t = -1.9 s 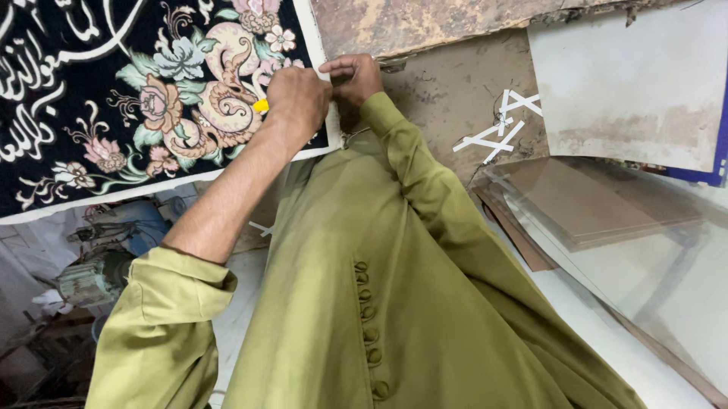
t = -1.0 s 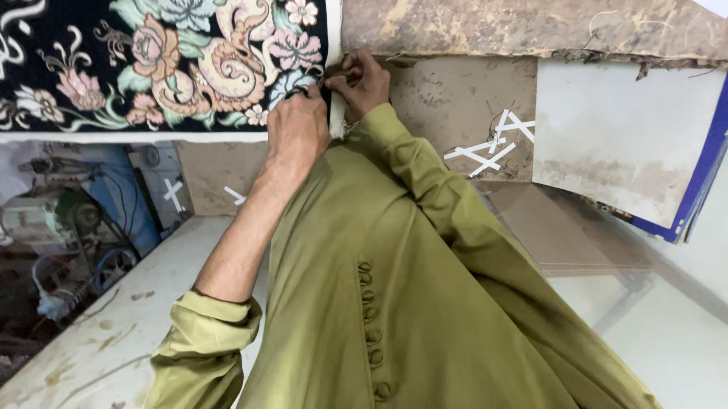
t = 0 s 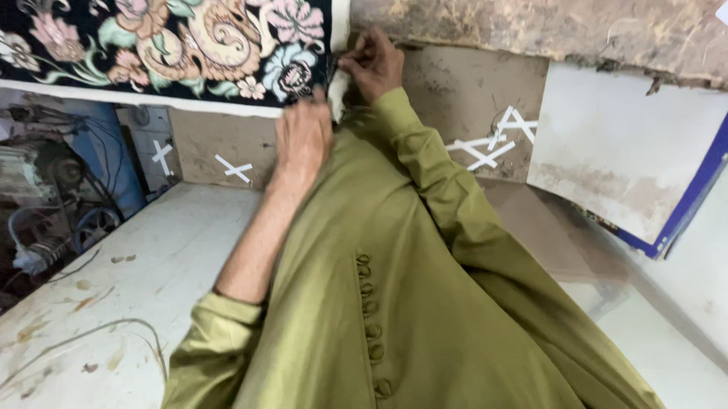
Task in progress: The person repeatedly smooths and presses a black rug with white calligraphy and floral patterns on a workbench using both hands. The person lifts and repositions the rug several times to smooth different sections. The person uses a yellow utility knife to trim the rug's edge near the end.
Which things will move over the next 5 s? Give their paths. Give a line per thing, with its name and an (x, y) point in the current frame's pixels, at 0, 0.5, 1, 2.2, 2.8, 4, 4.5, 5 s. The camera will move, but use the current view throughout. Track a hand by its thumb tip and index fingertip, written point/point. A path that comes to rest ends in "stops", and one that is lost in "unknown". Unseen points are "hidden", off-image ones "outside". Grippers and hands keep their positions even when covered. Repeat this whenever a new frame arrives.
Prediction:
yellow utility knife: (322, 89) (303, 125) (291, 110) (301, 64) (304, 62) (287, 56) (246, 61) (268, 59)
black and white rug edge strip: hidden hidden (310, 110) (296, 82) (309, 79) (297, 81) (258, 79) (265, 82)
left hand: (320, 109)/(315, 94) (292, 148)/(294, 116) (284, 132)/(302, 99) (286, 70)/(306, 62) (297, 73)/(307, 59) (274, 69)/(298, 56) (224, 66)/(269, 64) (261, 74)/(280, 59)
right hand: (340, 55)/(358, 46) (348, 73)/(357, 52) (333, 95)/(337, 93) (321, 69)/(326, 69) (324, 68)/(331, 68) (327, 70)/(333, 70) (303, 71)/(321, 66) (283, 67)/(283, 68)

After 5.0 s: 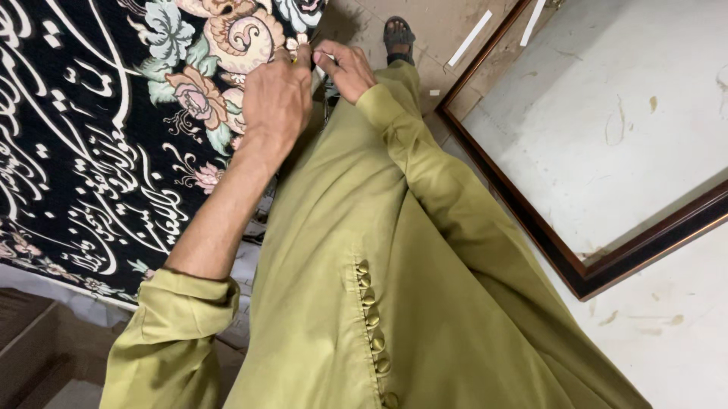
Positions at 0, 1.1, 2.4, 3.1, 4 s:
yellow utility knife: (296, 57) (278, 86) (255, 156) (222, 213) (217, 249)
black and white rug edge strip: (317, 80) (308, 83) (282, 148) (253, 201) (262, 210)
left hand: (305, 72)/(300, 46) (285, 108)/(279, 86) (256, 171)/(256, 145) (218, 231)/(230, 193) (216, 256)/(221, 233)
right hand: (311, 51)/(314, 54) (314, 38)/(316, 38) (288, 117)/(291, 115) (256, 183)/(255, 160) (287, 170)/(291, 161)

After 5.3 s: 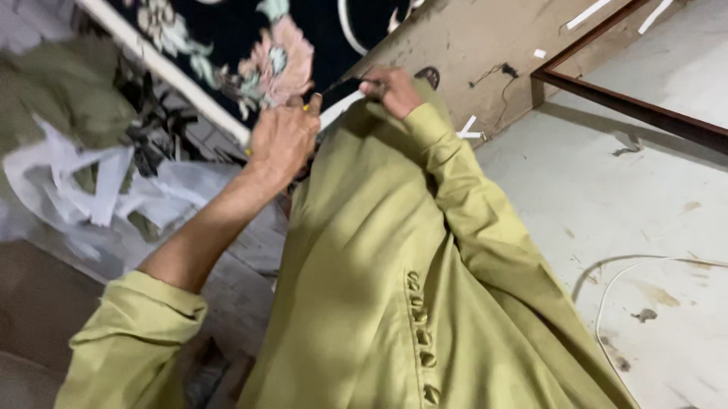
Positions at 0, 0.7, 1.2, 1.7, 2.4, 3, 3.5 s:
yellow utility knife: (307, 107) (263, 139) (292, 130) (245, 33) outside (73, 55) hidden
black and white rug edge strip: (339, 101) (350, 105) (372, 144) (395, 85) outside outside outside
left hand: (306, 122)/(312, 95) (245, 157)/(253, 144) (315, 148)/(305, 136) (281, 102)/(257, 30) (144, 22)/(96, 4) (125, 46)/(81, 34) unknown
right hand: (359, 84)/(365, 84) (408, 82)/(412, 80) (430, 121)/(429, 121) (529, 134)/(509, 64) outside outside outside

